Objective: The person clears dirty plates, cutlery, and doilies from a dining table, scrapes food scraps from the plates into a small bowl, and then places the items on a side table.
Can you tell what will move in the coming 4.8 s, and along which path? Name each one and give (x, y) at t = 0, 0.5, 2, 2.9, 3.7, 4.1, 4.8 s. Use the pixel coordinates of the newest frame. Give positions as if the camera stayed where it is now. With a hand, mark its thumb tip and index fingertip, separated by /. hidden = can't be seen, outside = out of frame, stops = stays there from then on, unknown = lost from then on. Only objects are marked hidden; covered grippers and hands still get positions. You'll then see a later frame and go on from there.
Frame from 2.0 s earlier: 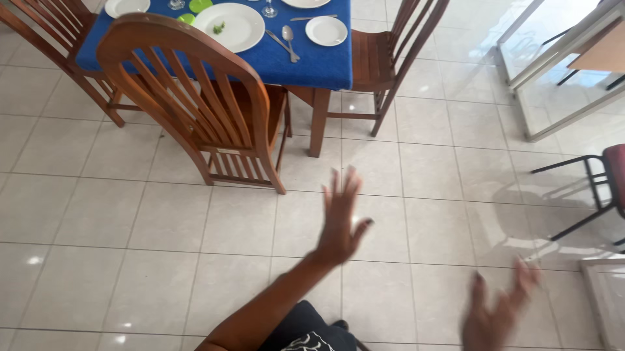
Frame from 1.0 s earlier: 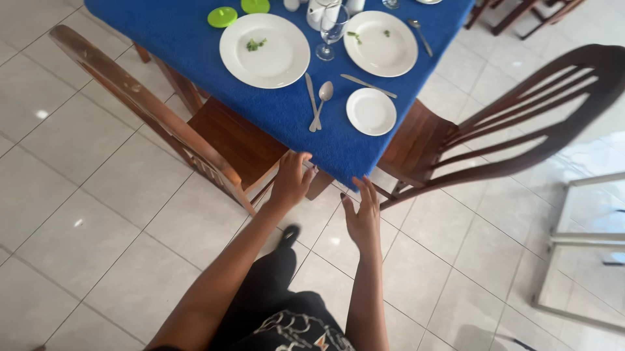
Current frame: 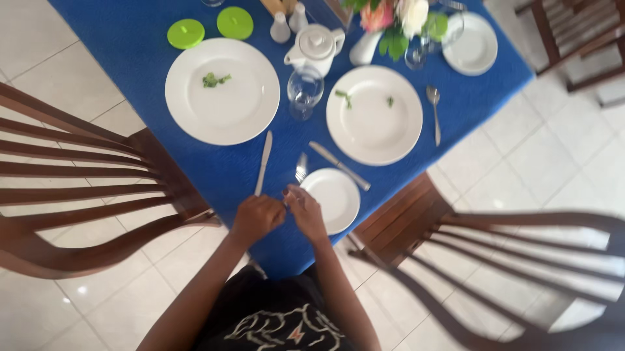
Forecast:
large white dinner plate: (374, 115) (358, 130) (278, 230) (112, 149) (123, 178) (164, 198) (280, 203)
metal spoon: (298, 179) (419, 141) (340, 192) (154, 132) (239, 170) (385, 117) (457, 115)
white lace paper doily: hidden hidden (360, 137) (360, 137) (360, 137) (344, 112) (421, 84)
left hand: (283, 210)/(279, 210) (319, 137)/(300, 130) (240, 267)/(242, 259) (93, 155)/(101, 154) (93, 216)/(81, 213) (130, 250)/(132, 236) (228, 232)/(231, 224)
right hand: (290, 194)/(294, 185) (412, 145)/(409, 141) (335, 206)/(343, 202) (180, 146)/(174, 141) (254, 159)/(258, 156) (362, 131)/(377, 130) (437, 111)/(436, 118)

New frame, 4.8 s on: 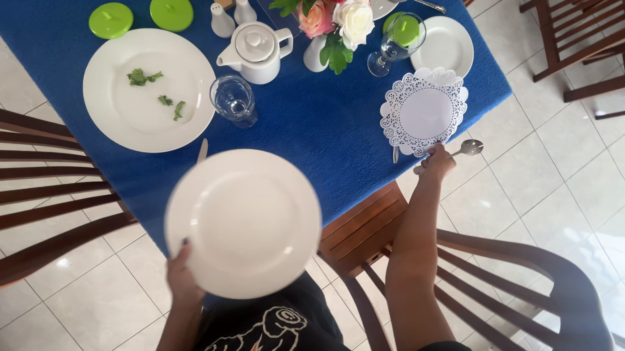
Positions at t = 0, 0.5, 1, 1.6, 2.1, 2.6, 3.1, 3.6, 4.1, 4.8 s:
large white dinner plate: (243, 223) (333, 163) (335, 152) (323, 154) stops
large white dinner plate: (150, 90) (150, 90) (150, 90) (150, 90) (144, 106) (153, 111) (142, 214) (193, 250) (197, 260) (183, 246)
metal spoon: (456, 153) (422, 164) (401, 164) (335, 203) (249, 194) (244, 199) (201, 232) (256, 253) (218, 234) (258, 236)
left hand: (185, 245)/(192, 235) (287, 160)/(293, 157) (294, 156)/(293, 158) (165, 147)/(155, 157) (158, 129)/(147, 135) (139, 121)/(150, 126) (127, 215)/(136, 209) (168, 246)/(176, 239) (174, 263)/(179, 251) (161, 258)/(166, 247)
right hand: (436, 144)/(433, 151) (409, 163)/(405, 163) (377, 170)/(377, 170) (324, 207)/(323, 203) (241, 213)/(242, 209) (234, 218)/(236, 211) (223, 256)/(215, 244) (271, 278)/(271, 274) (235, 259)/(233, 253) (261, 259)/(263, 259)

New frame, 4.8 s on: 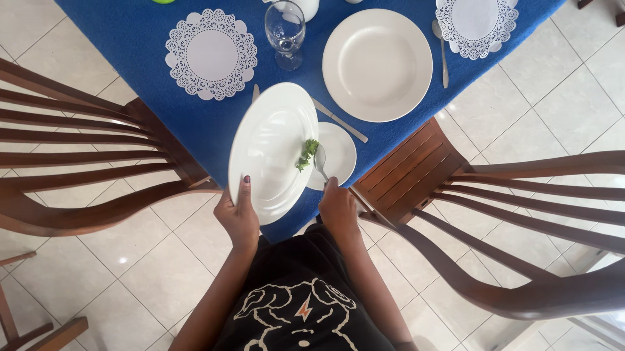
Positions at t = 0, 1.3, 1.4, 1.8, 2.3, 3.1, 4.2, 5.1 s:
large white dinner plate: (273, 153) (346, 138) (372, 123) (419, 83) (415, 73) (413, 87) stops
metal spoon: (322, 168) (435, 154) (456, 145) (495, 100) (480, 72) (485, 52) (360, 121) (351, 125)
metal spoon: (442, 53) (442, 53) (442, 53) (442, 53) (442, 53) (487, 48) (369, 119) (349, 122)
table knife: (340, 120) (340, 120) (340, 120) (340, 120) (340, 120) (384, 115) (362, 114) (352, 127)
table knife: (256, 93) (256, 93) (256, 93) (256, 93) (256, 93) (256, 93) (295, 113) (285, 147)
left hand: (246, 178)/(246, 172) (296, 147)/(294, 141) (320, 131)/(321, 129) (368, 83)/(353, 92) (366, 83)/(349, 103) (350, 98)/(340, 113) (289, 126)/(281, 123) (284, 145)/(287, 143)
right hand: (328, 189)/(329, 190) (406, 161)/(407, 160) (426, 151)/(428, 148) (465, 106)/(468, 109) (458, 91)/(465, 94) (479, 73)/(486, 73) (381, 132)/(381, 128) (374, 137)/(376, 140)

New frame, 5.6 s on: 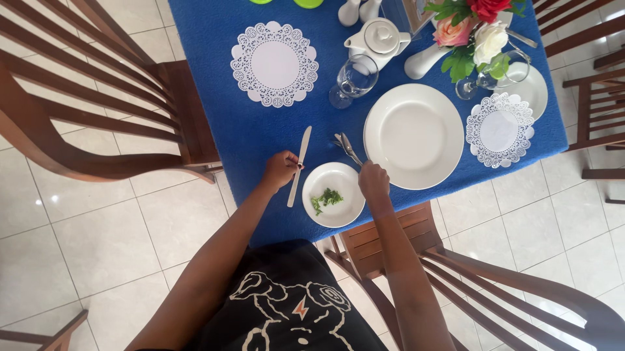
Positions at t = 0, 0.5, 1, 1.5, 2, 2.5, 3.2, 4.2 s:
metal spoon: (349, 151) (349, 148) (340, 140) (325, 132) (278, 95) (309, 122) (308, 134) (532, 139)
metal spoon: (350, 148) (348, 144) (342, 136) (330, 129) (289, 99) (309, 125) (309, 134) (530, 138)
table knife: (352, 154) (357, 157) (349, 146) (333, 136) (278, 130) (288, 121) (298, 127) (519, 127)
table knife: (299, 166) (298, 163) (300, 160) (294, 156) (271, 142) (284, 131) (287, 129) (504, 135)
left hand: (298, 166)/(298, 162) (296, 164)/(297, 160) (299, 161)/(299, 158) (292, 152)/(294, 152) (271, 144)/(274, 143) (287, 140)/(296, 136) (298, 142)/(304, 140) (446, 163)/(448, 146)
right hand: (366, 170)/(368, 172) (365, 164)/(365, 167) (361, 155)/(362, 155) (353, 152)/(352, 151) (282, 136)/(283, 137) (304, 148)/(309, 146) (308, 161)/(318, 156) (484, 166)/(479, 165)

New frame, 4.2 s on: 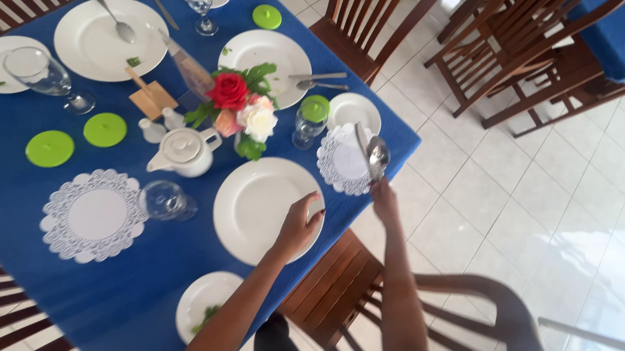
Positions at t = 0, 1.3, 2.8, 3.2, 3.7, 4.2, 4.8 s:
metal spoon: (377, 161) (354, 92) (352, 117) (352, 117) (352, 117) (352, 117) hidden
metal spoon: (379, 159) (352, 85) (359, 104) (359, 104) (359, 104) (359, 104) hidden
table knife: (366, 151) (345, 86) (350, 106) (350, 106) (350, 106) (350, 106) hidden
table knife: (369, 156) (340, 104) hidden hidden (373, 127) (373, 127) hidden
white lace paper doily: (348, 159) (348, 159) (343, 147) (359, 139) (293, 230) (158, 231) (130, 170)
left hand: (321, 214)/(316, 195) (357, 211)/(350, 181) (350, 202)/(340, 173) (347, 207)/(341, 182) (281, 257)/(260, 214) (145, 253)/(142, 246) (124, 184)/(89, 185)
right hand: (376, 185)/(372, 186) (361, 116)/(360, 104) (362, 155)/(375, 153) (384, 148)/(389, 141) (335, 231)/(329, 225) (174, 235)/(184, 213) (182, 256)/(201, 231)

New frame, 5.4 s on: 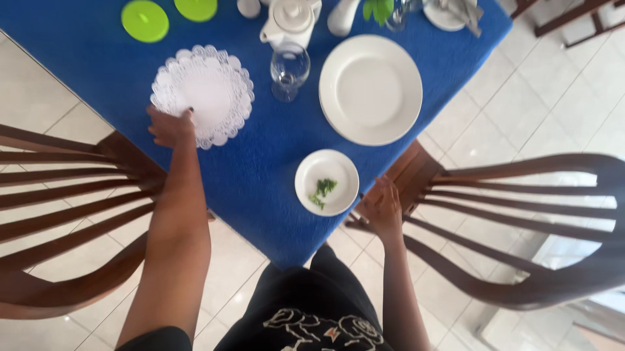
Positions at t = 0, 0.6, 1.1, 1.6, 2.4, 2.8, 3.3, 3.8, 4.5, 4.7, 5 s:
white lace paper doily: (202, 96) (222, 129) (242, 161) (251, 173) stops
white lace paper doily: (203, 94) (224, 128) (244, 160) (250, 172) stops
left hand: (191, 115)/(155, 110) (208, 146)/(198, 143) (236, 175)/(200, 176) (259, 220)/(212, 213) outside outside outside outside outside outside outside
right hand: (363, 199)/(376, 181) (364, 203)/(375, 189) (353, 193)/(365, 184) (341, 195)/(352, 176) outside outside outside outside/(8, 4) outside/(199, 13) outside/(202, 5) outside

